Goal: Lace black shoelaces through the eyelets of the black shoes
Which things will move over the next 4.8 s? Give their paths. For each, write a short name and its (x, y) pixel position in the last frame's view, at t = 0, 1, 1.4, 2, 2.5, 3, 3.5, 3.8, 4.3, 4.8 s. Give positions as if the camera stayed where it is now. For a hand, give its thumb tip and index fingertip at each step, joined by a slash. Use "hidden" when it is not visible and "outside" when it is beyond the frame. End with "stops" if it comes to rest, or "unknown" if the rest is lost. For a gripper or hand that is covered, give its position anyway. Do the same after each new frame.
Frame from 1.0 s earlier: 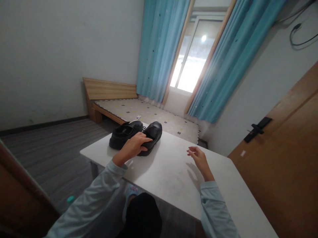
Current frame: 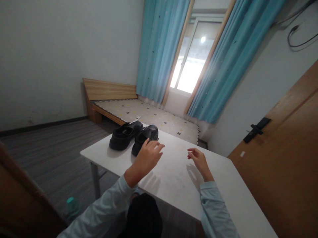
black leather shoe: (145, 138) (145, 138) (145, 138) (145, 138) (148, 138) (158, 132) (186, 152) (190, 158) (185, 157) (184, 160)
left hand: (161, 152)/(165, 147) (171, 180)/(175, 178) (172, 180)/(175, 178) (155, 151)/(158, 140) (143, 145)/(148, 136) (157, 143)/(161, 137) (187, 167)/(190, 163) (196, 173)/(196, 172) (193, 171)/(195, 165) (158, 139)/(154, 133)
right hand: (189, 152)/(188, 151) (187, 152)/(187, 156) (186, 153)/(186, 156) (187, 155)/(186, 157) (187, 155)/(186, 157) (189, 153)/(188, 156) (197, 148)/(196, 150) (201, 146)/(197, 146) (194, 147)/(191, 147) (194, 147)/(192, 147)

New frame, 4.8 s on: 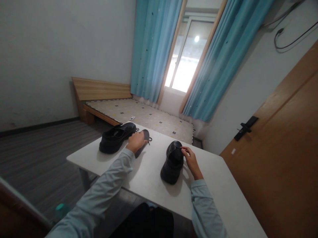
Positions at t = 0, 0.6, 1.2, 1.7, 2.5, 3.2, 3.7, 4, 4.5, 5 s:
black leather shoe: (172, 163) (172, 163) (171, 162) (174, 163) (178, 165) stops
gray insole: (141, 144) (142, 142) (155, 148) (160, 156) (163, 159) stops
black shoelace: (150, 139) (150, 139) (150, 139) (150, 139) (147, 138) (145, 137) (146, 138) (157, 136) (158, 149) (163, 148)
left hand: (147, 142)/(143, 136) (142, 140)/(140, 138) (156, 145)/(154, 142) (161, 155)/(161, 150) (150, 142)/(147, 137) (140, 136)/(141, 136) (142, 139)/(143, 137) (153, 136)/(154, 137) (155, 150)/(155, 149) (152, 140)/(157, 140)
right hand: (182, 149)/(180, 148) (183, 148)/(180, 148) (179, 150)/(179, 147) (183, 153)/(180, 148) (186, 151)/(182, 150) (191, 146)/(186, 149) stops

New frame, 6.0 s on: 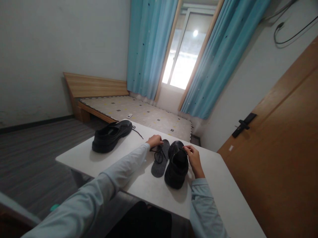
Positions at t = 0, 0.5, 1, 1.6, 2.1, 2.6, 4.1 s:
black leather shoe: (177, 165) (177, 165) (176, 166) (175, 169) (175, 169) (170, 172) (175, 169)
gray insole: (160, 159) (160, 152) (172, 137) (186, 138) (189, 136) (181, 179) (186, 171)
left hand: (163, 143)/(162, 142) (163, 136)/(164, 135) (169, 123)/(166, 122) (184, 117)/(179, 116) (184, 110)/(179, 109) (178, 152)/(189, 147) (184, 157)/(181, 160)
right hand: (185, 147)/(183, 148) (183, 148)/(181, 148) (180, 159)/(179, 148) (182, 153)/(180, 152) (184, 150)/(181, 149) stops

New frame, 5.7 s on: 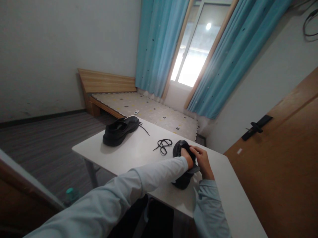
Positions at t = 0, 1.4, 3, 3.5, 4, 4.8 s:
left hand: (195, 159)/(201, 154) (192, 158)/(190, 158) unknown

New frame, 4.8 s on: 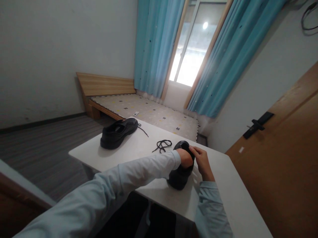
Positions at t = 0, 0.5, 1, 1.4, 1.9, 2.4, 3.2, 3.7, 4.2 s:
left hand: (192, 159)/(193, 161) (198, 155)/(204, 151) unknown
right hand: (189, 147)/(187, 146) (188, 147)/(187, 146) (189, 147)/(187, 146) (189, 147)/(187, 146) (188, 147)/(186, 145) (189, 147)/(186, 147) (188, 147)/(185, 145) (187, 147)/(183, 147) (184, 154)/(180, 147)

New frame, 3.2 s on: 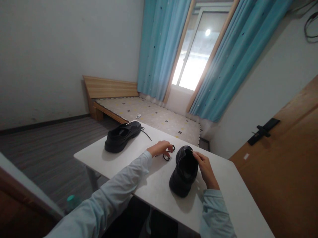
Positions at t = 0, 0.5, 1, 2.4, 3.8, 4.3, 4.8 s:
left hand: (170, 157)/(172, 153) (170, 149)/(170, 150) (176, 149)/(178, 149) (180, 149)/(180, 149) (181, 147)/(182, 147) (185, 148)/(188, 149) (189, 148)/(189, 149)
right hand: (193, 153)/(189, 151) (192, 153)/(187, 153) (189, 160)/(184, 153) (185, 152)/(183, 149) (188, 151)/(186, 151) (192, 149)/(189, 148) (195, 149)/(194, 149)

